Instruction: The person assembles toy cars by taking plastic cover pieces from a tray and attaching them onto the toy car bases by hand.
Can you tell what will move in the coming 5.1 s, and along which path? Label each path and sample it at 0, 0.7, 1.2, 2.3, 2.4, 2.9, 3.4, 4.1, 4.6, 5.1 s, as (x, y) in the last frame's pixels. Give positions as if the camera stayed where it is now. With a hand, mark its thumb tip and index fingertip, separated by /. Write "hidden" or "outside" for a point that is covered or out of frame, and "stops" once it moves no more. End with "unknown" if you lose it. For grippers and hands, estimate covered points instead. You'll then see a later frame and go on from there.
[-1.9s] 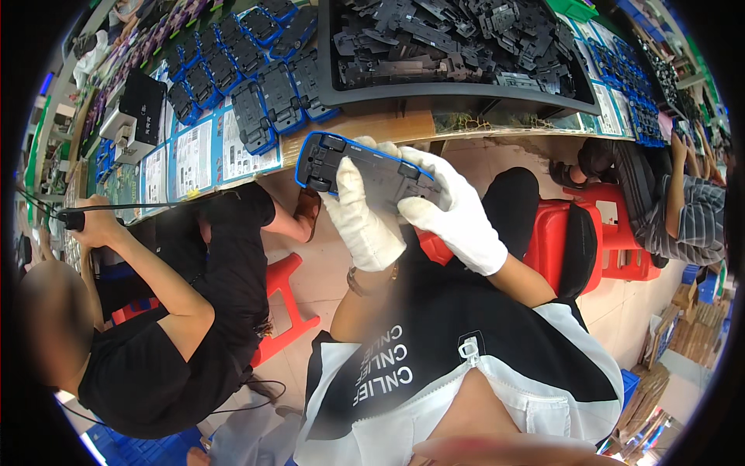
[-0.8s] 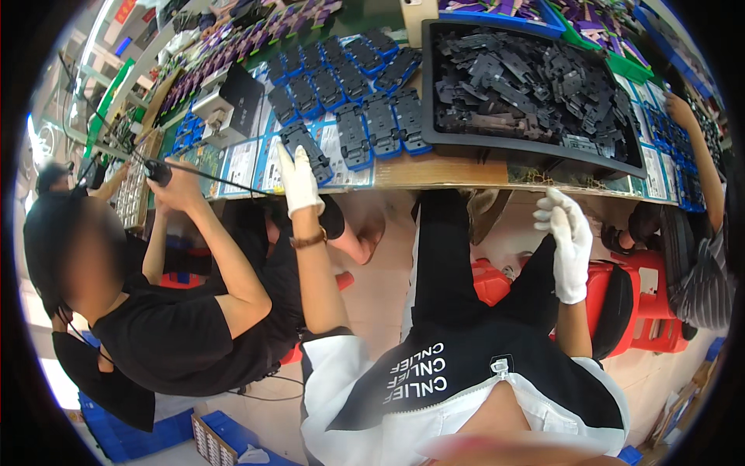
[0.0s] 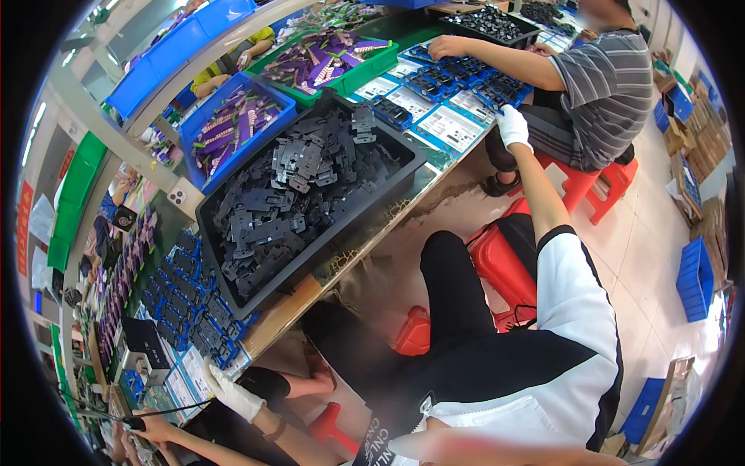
blue toy car: (490, 98) (325, 281) (278, 345) (283, 337) (277, 342) (279, 347) (286, 347) (288, 344) (206, 378) (199, 363)
black plastic cover: hidden hidden (246, 224) (290, 332) (288, 334) (291, 339) (296, 341) (294, 341) (207, 378) (199, 363)
left hand: (211, 369)/(206, 361) (299, 315)/(307, 274) (250, 369)/(262, 329) (272, 369)/(273, 327) (268, 372)/(275, 326) (263, 355)/(263, 337) (266, 359)/(261, 343) (264, 357)/(261, 341) (193, 375)/(187, 372) (183, 366)/(186, 363)
right hand: (495, 114)/(501, 110) (380, 287)/(374, 273) (275, 244)/(264, 226) (300, 356)/(268, 337) (299, 354)/(268, 339) (302, 338)/(292, 310) (304, 355)/(290, 326) (307, 345)/(297, 326) (335, 305)/(322, 285) (453, 140)/(457, 128)

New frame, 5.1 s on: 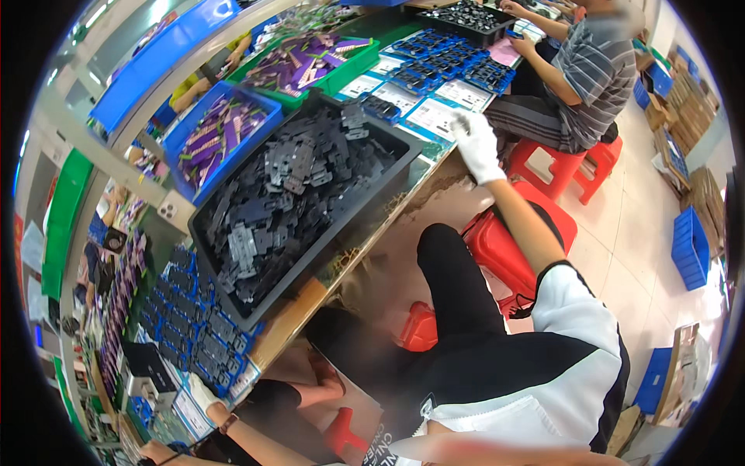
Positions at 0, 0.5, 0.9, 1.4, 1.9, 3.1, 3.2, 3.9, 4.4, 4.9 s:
blue toy car: (483, 79) (484, 84) (389, 173) (309, 312) (303, 334) (301, 342) (300, 342) (291, 348) (281, 354) (278, 356)
black plastic cover: hidden hidden hidden hidden hidden (332, 171) (332, 170) (288, 271) (305, 332) (300, 337)
left hand: (188, 379)/(191, 377) (193, 384)/(187, 374) (319, 284)/(333, 243) (272, 345)/(282, 300) (274, 354)/(287, 311) (278, 352)/(296, 308) (278, 354)/(296, 309) (279, 365)/(290, 312) (284, 360)/(294, 312) (277, 344)/(273, 326)
right hand: (451, 127)/(454, 116) (494, 99)/(498, 97) (437, 186)/(437, 178) (371, 105)/(345, 99) (359, 104)/(337, 113) (333, 182)/(333, 158) (334, 179)/(336, 157) (324, 288)/(302, 259) (328, 341)/(294, 326) (331, 318)/(321, 296)

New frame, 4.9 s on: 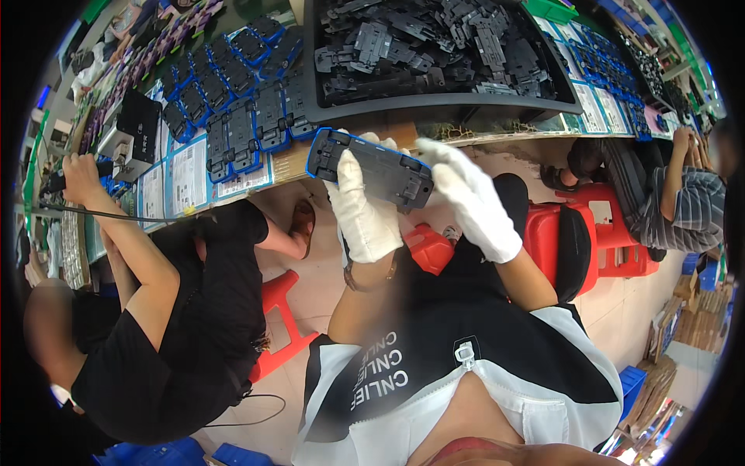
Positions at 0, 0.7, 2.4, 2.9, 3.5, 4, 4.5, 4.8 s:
blue toy car: (370, 169) (344, 204) hidden hidden hidden (157, 141) stops
black plastic cover: (372, 170) (346, 205) hidden hidden hidden (157, 141) stops
blue toy car: hidden hidden (635, 122) (637, 117) (400, 119) (383, 142) (374, 142) (373, 140)
black plastic cover: hidden hidden hidden hidden hidden (492, 26) (372, 129) (371, 137)
left hand: (344, 160)/(345, 139) (320, 194)/(323, 167) (146, 156)/(147, 157) (261, 121)/(261, 102) (338, 124)/(383, 89) (306, 150)/(361, 109) (320, 143)/(364, 114) (332, 148)/(376, 116)
right hand: (434, 173)/(424, 146) (403, 202)/(387, 172) (630, 136)/(638, 134) (638, 135)/(641, 137) (507, 93)/(511, 71) (480, 51)/(490, 27) (401, 172)/(389, 111) (391, 171)/(379, 118)

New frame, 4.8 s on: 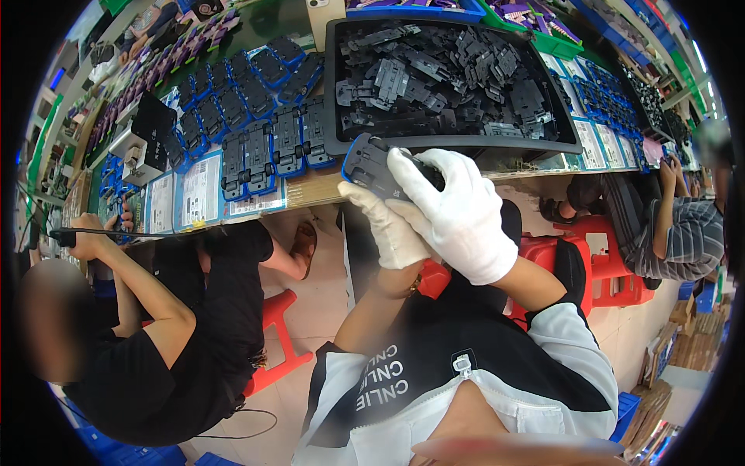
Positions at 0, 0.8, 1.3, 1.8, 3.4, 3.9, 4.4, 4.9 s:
blue toy car: (390, 175) (394, 181) (388, 186) (383, 185) (389, 216) (382, 212) (389, 220) (385, 221)
black plastic cover: (390, 174) (395, 182) (389, 187) (383, 186) (389, 217) (381, 215) (445, 192) (477, 198)
left hand: (351, 180)/(393, 151) (368, 171)/(373, 149) (362, 171)/(380, 156) (377, 181)/(367, 164) (353, 207)/(381, 186) (349, 220)/(372, 188) (372, 213)/(379, 195) (375, 217)/(374, 198)
right hand: (405, 206)/(400, 157) (427, 207)/(424, 164) (434, 208)/(426, 172) (422, 210)/(417, 179) (405, 208)/(411, 174) (408, 227)/(415, 206) (462, 197)/(435, 200) (489, 197)/(462, 199)

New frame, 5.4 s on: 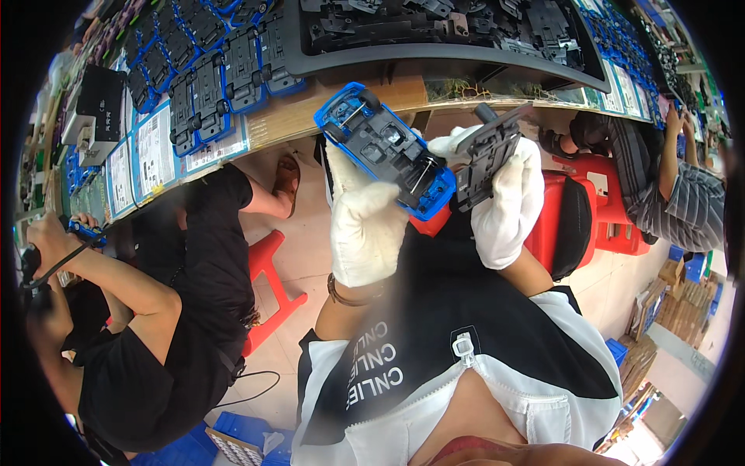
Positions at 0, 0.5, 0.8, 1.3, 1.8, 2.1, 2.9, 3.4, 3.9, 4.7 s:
blue toy car: (385, 150) (394, 144) (396, 149) (377, 153) (381, 156) (378, 159) (395, 158) (381, 157) (371, 162) (368, 169)
black plastic cover: (489, 157) (495, 173) (493, 191) (454, 118) (445, 114) (451, 114) (409, 239) (371, 243) (415, 173) (370, 171)
left hand: (387, 189)/(357, 109) (396, 190)/(338, 113) (389, 186)/(360, 116) (320, 191)/(350, 121) unknown
right hand: (506, 162)/(482, 143) (503, 183)/(491, 161) (509, 200)/(498, 169) (427, 195)/(450, 141) (406, 205)/(442, 140) (409, 203)/(447, 135) (427, 232)/(424, 193) (396, 269)/(382, 219) (428, 210)/(442, 160) (414, 185)/(405, 153)

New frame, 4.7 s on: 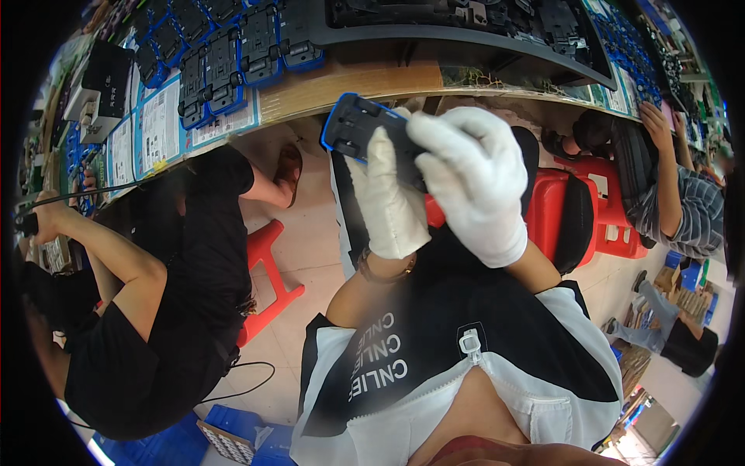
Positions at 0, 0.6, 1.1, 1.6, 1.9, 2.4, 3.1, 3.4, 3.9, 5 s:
blue toy car: (384, 142) (385, 145) (281, 135) (118, 108) hidden hidden hidden hidden hidden hidden
black plastic cover: (387, 144) (386, 147) (277, 138) (118, 108) hidden hidden hidden hidden hidden hidden
blue toy car: hidden hidden hidden hidden (638, 92) (619, 82) (435, 88) (418, 96) (413, 115) (407, 101)
black plastic cover: hidden hidden hidden hidden hidden hidden hidden hidden outside (412, 104)
left hand: (378, 137)/(377, 112) (356, 141)/(360, 112) (246, 145)/(271, 109) (138, 121)/(122, 102) (125, 98)/(127, 103) (189, 57)/(194, 44) (359, 91)/(403, 55) (321, 104)/(380, 64) (307, 128)/(380, 74) (332, 116)/(382, 70)
right hand: (430, 160)/(425, 125) (436, 167)/(423, 124) (445, 161)/(445, 111) (556, 129)/(551, 111) (618, 118)/(628, 117) (612, 94)/(639, 89) (522, 69)/(523, 21) outside outside (474, 157)/(448, 109)

